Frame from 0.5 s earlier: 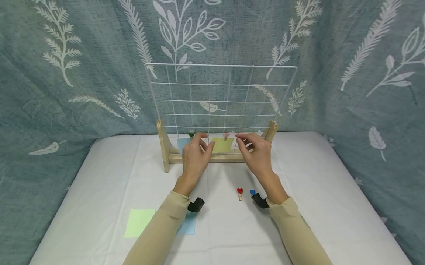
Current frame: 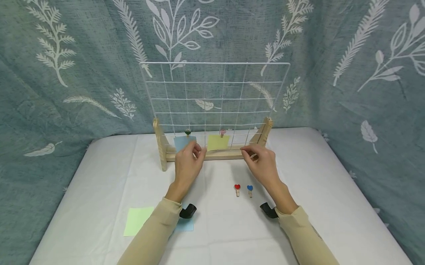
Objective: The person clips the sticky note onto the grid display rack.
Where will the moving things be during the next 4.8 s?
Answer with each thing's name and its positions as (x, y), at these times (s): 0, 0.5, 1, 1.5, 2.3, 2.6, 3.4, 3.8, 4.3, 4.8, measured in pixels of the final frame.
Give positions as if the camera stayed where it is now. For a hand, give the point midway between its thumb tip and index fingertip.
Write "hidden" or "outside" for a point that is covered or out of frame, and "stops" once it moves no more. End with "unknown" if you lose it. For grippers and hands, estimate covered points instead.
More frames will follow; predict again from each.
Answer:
blue sticky note: (184, 222) (184, 222) (184, 222) (184, 222) (182, 218) (182, 217) (191, 204) (199, 194) (212, 185) (223, 177)
blue heart clothespin: (250, 191) (250, 191) (250, 191) (250, 191) (251, 191) (251, 191) (248, 180) (254, 170) (257, 166) (252, 158)
left hand: (208, 150) (193, 160) (181, 172) (179, 192) (183, 207) (181, 205) (187, 191) (197, 184) (208, 174) (218, 165)
right hand: (245, 150) (252, 164) (255, 179) (254, 186) (254, 187) (254, 187) (253, 177) (259, 166) (261, 161) (255, 155)

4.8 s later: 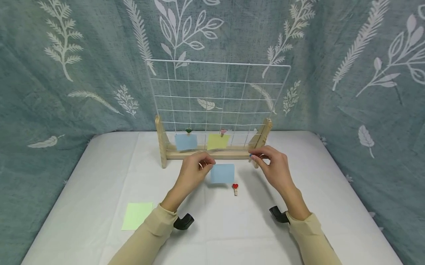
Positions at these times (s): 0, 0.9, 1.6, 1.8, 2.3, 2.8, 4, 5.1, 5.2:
blue sticky note: (222, 174) (233, 164) (234, 161) (235, 159) (240, 156) (242, 154) (244, 147) (242, 138) (242, 138)
blue heart clothespin: (251, 158) (249, 144) (247, 141) (247, 140) (249, 138) (249, 137) (248, 138) (245, 131) (245, 131)
left hand: (218, 163) (229, 154) (232, 151) (233, 150) (238, 147) (240, 145) (241, 140) (241, 133) (241, 133)
right hand: (254, 154) (253, 143) (253, 139) (253, 137) (254, 136) (254, 135) (253, 136) (249, 129) (249, 130)

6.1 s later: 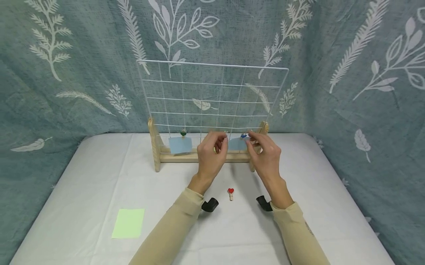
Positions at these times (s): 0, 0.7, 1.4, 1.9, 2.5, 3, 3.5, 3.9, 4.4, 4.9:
left hand: (231, 137) (225, 154) (215, 162) (206, 173) (191, 186) (177, 192) (152, 192) (138, 195) (137, 204) (136, 210)
right hand: (252, 136) (243, 155) (241, 174) (239, 185) (240, 187) (240, 188) (241, 187) (237, 185) (232, 188) (231, 191)

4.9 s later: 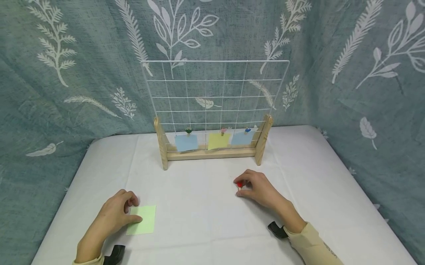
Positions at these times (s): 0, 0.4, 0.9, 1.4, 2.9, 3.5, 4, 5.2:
green sticky note: (141, 220) (141, 219) (140, 220) (144, 216) (179, 185) (192, 171) (202, 160) (210, 135)
red heart clothespin: (240, 186) (239, 186) (240, 186) (240, 188) (233, 170) (229, 164) (227, 157) (223, 131)
left hand: (148, 210) (147, 211) (144, 208) (146, 203) (177, 177) (191, 163) (200, 151) (208, 126)
right hand: (240, 186) (241, 187) (241, 185) (243, 184) (239, 167) (235, 161) (234, 154) (229, 129)

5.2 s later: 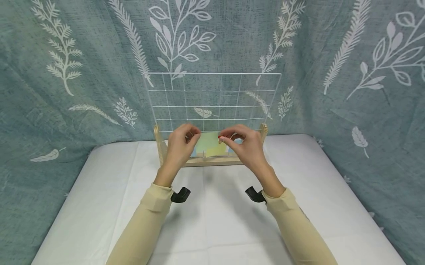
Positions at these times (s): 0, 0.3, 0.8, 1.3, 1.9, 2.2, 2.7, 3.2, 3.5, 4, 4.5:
green sticky note: (207, 142) (209, 138) (210, 133) (212, 130) stops
red heart clothespin: (220, 138) (219, 132) (220, 125) (218, 122) (214, 118) stops
left hand: (206, 134) (207, 129) (209, 126) (210, 123) (210, 122) (211, 122) (211, 121) (210, 122) (210, 122) (203, 120) (204, 128)
right hand: (226, 137) (225, 131) (226, 123) (224, 120) (220, 118) (219, 117) (217, 116) (217, 117) (218, 116) (225, 117) (227, 129)

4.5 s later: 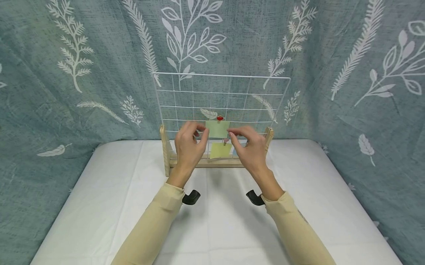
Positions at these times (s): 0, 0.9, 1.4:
left hand: (211, 130) (208, 145) (202, 158)
right hand: (234, 131) (245, 152) (254, 167)

